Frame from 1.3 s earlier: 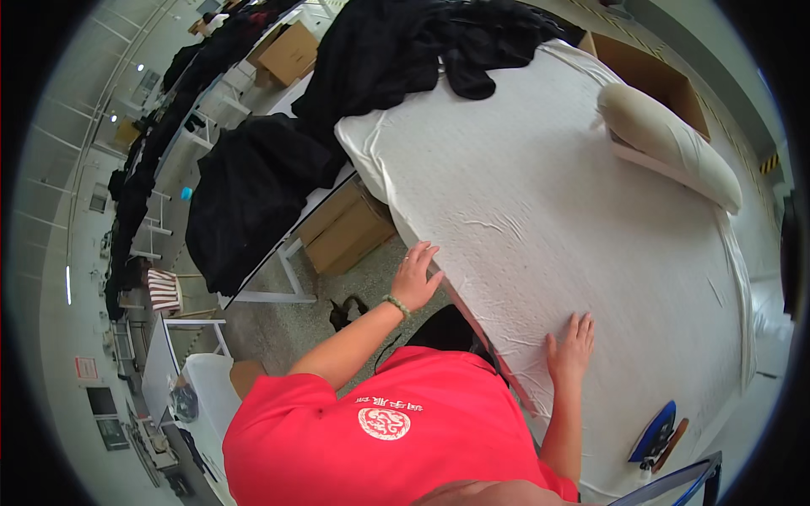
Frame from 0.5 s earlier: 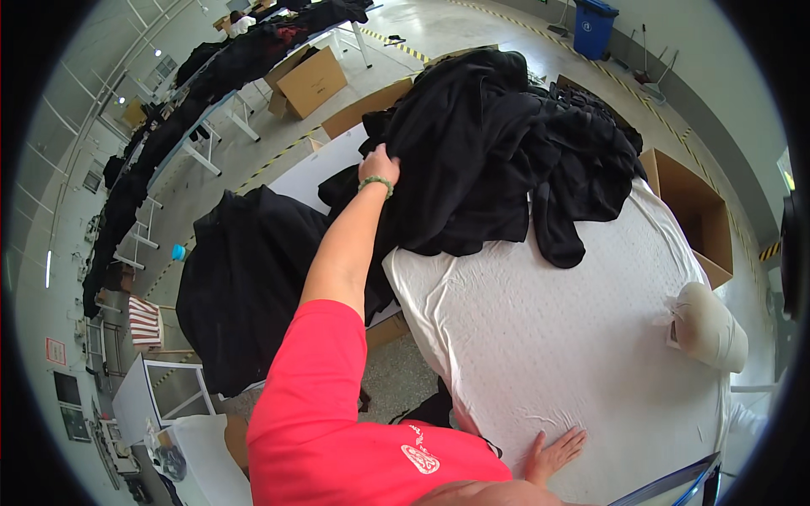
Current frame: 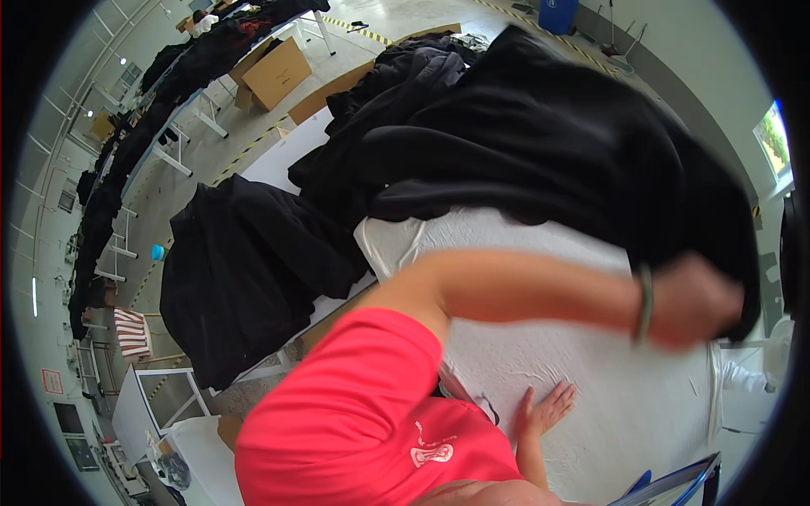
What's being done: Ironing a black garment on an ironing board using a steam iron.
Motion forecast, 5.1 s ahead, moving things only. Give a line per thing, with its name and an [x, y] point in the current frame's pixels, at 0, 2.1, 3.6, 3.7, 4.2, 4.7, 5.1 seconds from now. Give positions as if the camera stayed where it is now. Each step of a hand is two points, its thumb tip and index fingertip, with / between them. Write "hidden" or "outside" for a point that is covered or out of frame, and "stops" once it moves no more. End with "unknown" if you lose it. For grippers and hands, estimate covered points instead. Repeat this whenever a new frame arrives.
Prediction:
black jacket: [557, 145] [572, 388] [510, 316] [510, 320] [593, 484] outside outside
padded cream sleeve board: [689, 295] [689, 295] [688, 320] [689, 330] [696, 402] [705, 410] [705, 410]
left hand: [712, 318]/[716, 313] [468, 295]/[472, 300] [385, 274]/[381, 253] [386, 272]/[380, 254] outside outside [566, 496]/[576, 491]
right hand: [533, 390]/[566, 381] outside [657, 330]/[673, 297] [657, 345]/[673, 314] [619, 466]/[640, 451] outside unknown

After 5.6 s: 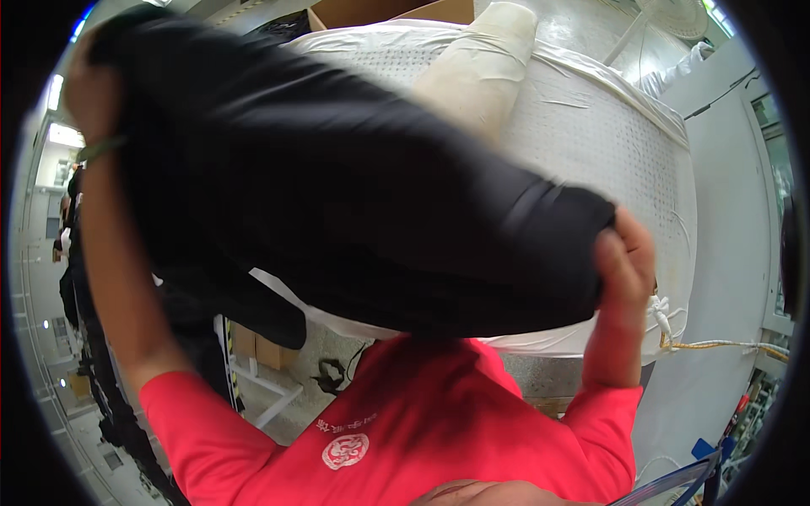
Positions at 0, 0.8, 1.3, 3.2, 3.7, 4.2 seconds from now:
black jacket: [354, 190] [391, 195] [405, 195] [394, 167] stops
right hand: [585, 224]/[568, 213] [493, 118]/[508, 131] [457, 104]/[481, 76] unknown

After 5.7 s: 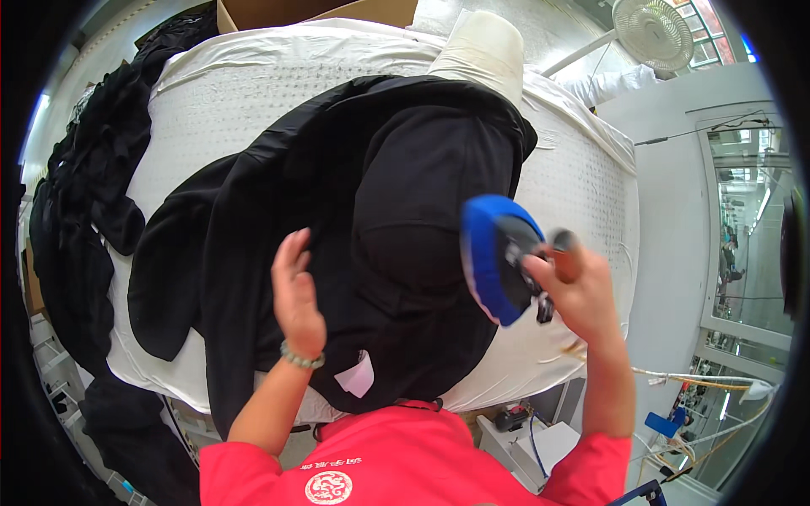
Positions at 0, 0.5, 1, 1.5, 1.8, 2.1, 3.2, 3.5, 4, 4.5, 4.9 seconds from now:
black jacket: [348, 240] [348, 240] [348, 240] [348, 240] [348, 240] [348, 240] [420, 350] [391, 404] [405, 379] [416, 274] [402, 266]
blue steam iron with wooden handle: [513, 259] [484, 244] [458, 244] [544, 298] [565, 301] stops
left hand: [302, 271]/[297, 234] [248, 342]/[241, 306] [288, 326]/[286, 289] [294, 267]/[289, 231] [374, 129]/[339, 99] [391, 147]/[358, 117] [159, 301]/[161, 266] [323, 395]/[327, 359] [328, 383]/[296, 376] [299, 129]/[292, 125] [328, 151]/[324, 161]
right hand: [534, 262]/[539, 258] [505, 246]/[518, 239] [472, 260]/[499, 240] [552, 291]/[561, 284] [522, 200]/[546, 184] [501, 183]/[516, 170] [603, 319]/[609, 308] [477, 444]/[483, 399] [545, 419]/[545, 411] [585, 187]/[596, 175] [514, 257]/[516, 242]

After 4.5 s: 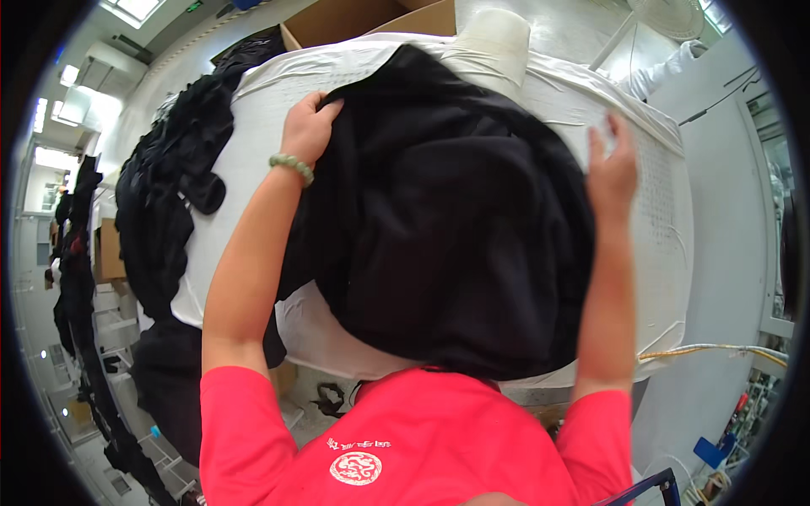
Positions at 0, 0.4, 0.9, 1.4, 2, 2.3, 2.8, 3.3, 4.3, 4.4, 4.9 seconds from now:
black jacket: [443, 228] [433, 221] [451, 217] [456, 222] [449, 232] [447, 212] [453, 212] [450, 228] stops
blue steam iron with wooden handle: [588, 260] [588, 260] [588, 260] [588, 260] [588, 260] [588, 260] [588, 260] [588, 260] [499, 191] [428, 164] [548, 212]
left hand: [338, 104]/[337, 104] [363, 121]/[365, 131] [407, 129]/[398, 132] [372, 165]/[367, 154] [405, 187]/[400, 140] [437, 110]/[431, 85] [432, 157]/[438, 128] [423, 175]/[430, 141] [320, 212]/[325, 189] [303, 233]/[308, 211] [312, 254]/[319, 233]
right hand: [585, 135]/[600, 125] [540, 220]/[545, 209] [479, 133]/[518, 112] [476, 227]/[499, 203] [487, 190]/[518, 163] [454, 108]/[499, 86] [472, 175]/[492, 144] [556, 229]/[577, 207] [529, 217]/[539, 187] [467, 191]/[469, 166] [569, 220]/[582, 218]

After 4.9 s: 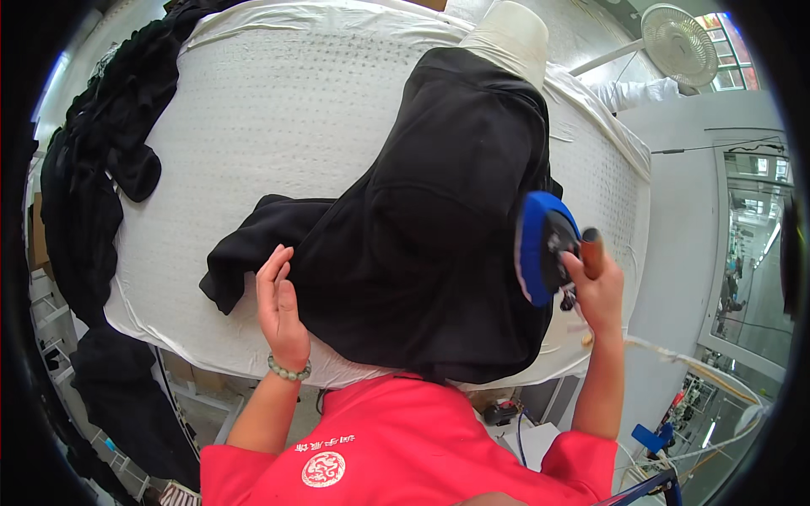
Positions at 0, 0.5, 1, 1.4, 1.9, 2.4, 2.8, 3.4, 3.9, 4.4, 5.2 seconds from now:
black jacket: [430, 234] [430, 234] [430, 234] [430, 234] [418, 254] [322, 341] [338, 331] [263, 283] [356, 336] [255, 55] [300, 240]
padded cream sleeve board: [509, 44] [509, 44] [509, 44] [509, 44] [509, 44] [509, 44] [437, 79] [333, 55] stops
blue steam iron with wooden handle: [553, 248] [575, 296] [578, 318] [578, 318] [578, 318] [578, 318] [578, 318] [578, 318] [578, 318] [578, 318] [574, 287]
left hand: [279, 282]/[284, 252] [368, 123]/[361, 102] [425, 100]/[379, 63] [412, 99]/[372, 61] [392, 302]/[388, 278] [282, 411]/[260, 382] [278, 383]/[247, 358] [236, 344]/[212, 320] [270, 326]/[258, 316] unknown
right hand: [566, 253]/[574, 249] [582, 293]/[596, 287] [487, 163]/[538, 139] [488, 157]/[533, 128] [508, 187]/[510, 171] [520, 144]/[525, 135] [448, 101]/[449, 96] [418, 289]/[451, 251] [670, 463]/[671, 447] [635, 365]/[637, 345] [576, 293]/[605, 281]

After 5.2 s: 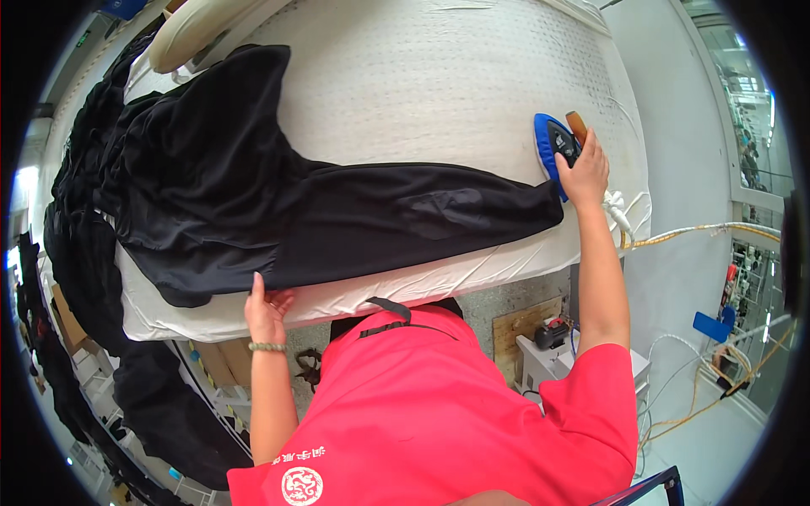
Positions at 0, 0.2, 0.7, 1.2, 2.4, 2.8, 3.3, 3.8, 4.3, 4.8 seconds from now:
black jacket: [272, 196] [266, 201] [290, 208] [289, 207] [278, 207] [282, 189] [291, 212] [240, 205] [250, 208] [267, 209]
blue steam iron with wooden handle: [558, 147] [563, 145] [575, 147] stops
left hand: [257, 274]/[269, 277] [254, 271]/[262, 272] [216, 285]/[227, 279] [192, 238]/[195, 236] [445, 183]/[436, 160] [459, 195]/[447, 182] [304, 190]/[299, 175] [294, 195]/[292, 197] [318, 206]/[319, 196] [358, 215]/[352, 183]
right hand: [564, 153]/[591, 130] [571, 151]/[594, 127] [561, 189]/[550, 178] [553, 206]/[542, 197] [541, 195]/[535, 196] [542, 196]/[536, 195] [548, 200]/[549, 200] [380, 187]/[381, 185] [383, 203]/[377, 191] [552, 210]/[562, 195]

